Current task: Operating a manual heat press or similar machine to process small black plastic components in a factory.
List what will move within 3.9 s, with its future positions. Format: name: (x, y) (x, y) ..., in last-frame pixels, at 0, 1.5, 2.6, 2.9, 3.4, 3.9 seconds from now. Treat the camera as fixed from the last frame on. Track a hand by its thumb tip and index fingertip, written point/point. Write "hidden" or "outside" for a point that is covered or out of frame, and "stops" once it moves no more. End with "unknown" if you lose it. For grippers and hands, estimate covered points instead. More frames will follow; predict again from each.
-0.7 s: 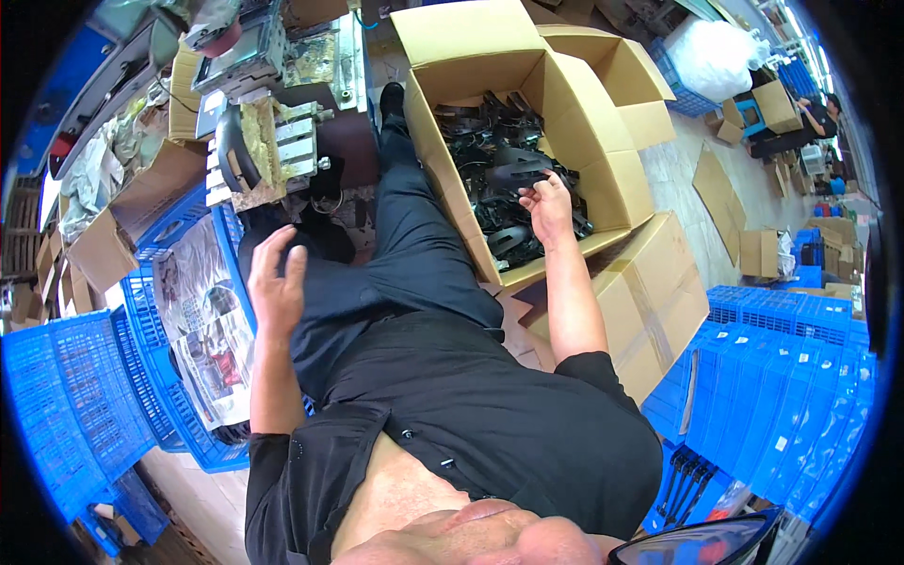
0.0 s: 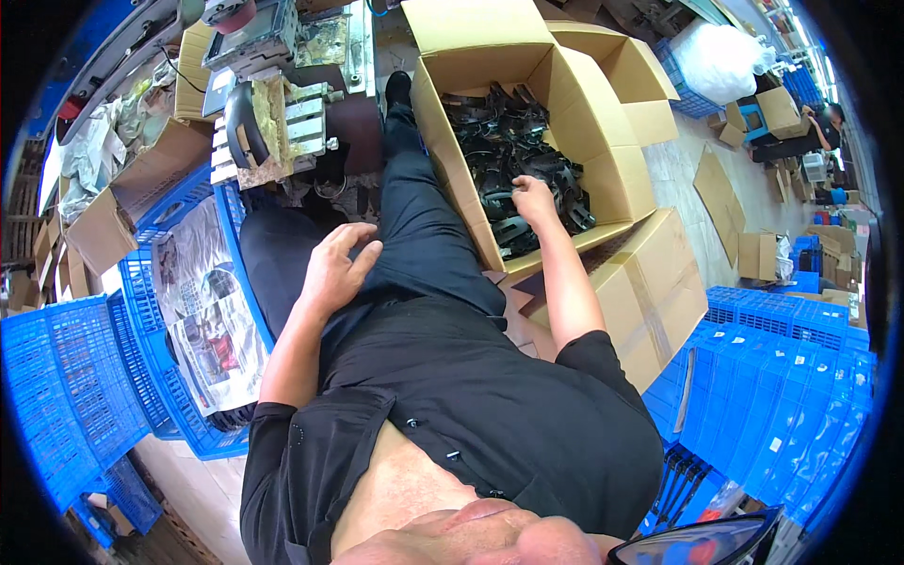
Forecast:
curved black plastic shell: (243, 121) (243, 121) (187, 199) (187, 240) (231, 201) (208, 216)
curved black plastic shell: (514, 191) (358, 196) (233, 123) (239, 131) stops
left hand: (378, 246)/(373, 230) (366, 216)/(362, 191) (202, 205)/(185, 215) (195, 239)/(187, 250) (242, 203)/(232, 205) (221, 221)/(219, 219)
right hand: (516, 191)/(515, 179) (384, 190)/(375, 156) (254, 119)/(270, 99) (393, 103)/(406, 81) (518, 225)/(517, 206) (500, 218)/(502, 201)

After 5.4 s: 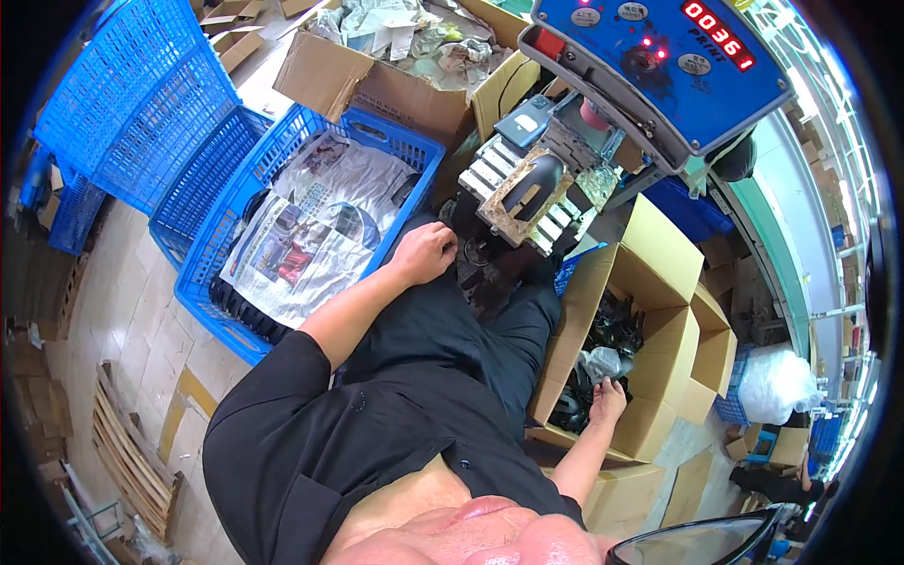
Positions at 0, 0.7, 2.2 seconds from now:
curved black plastic shell: hidden (621, 377) (517, 322)
left hand: (453, 249)/(452, 243) (455, 244)/(452, 238) (620, 189)/(632, 97)
right hand: (607, 376)/(610, 374) (621, 381)/(615, 377) (524, 318)/(521, 319)

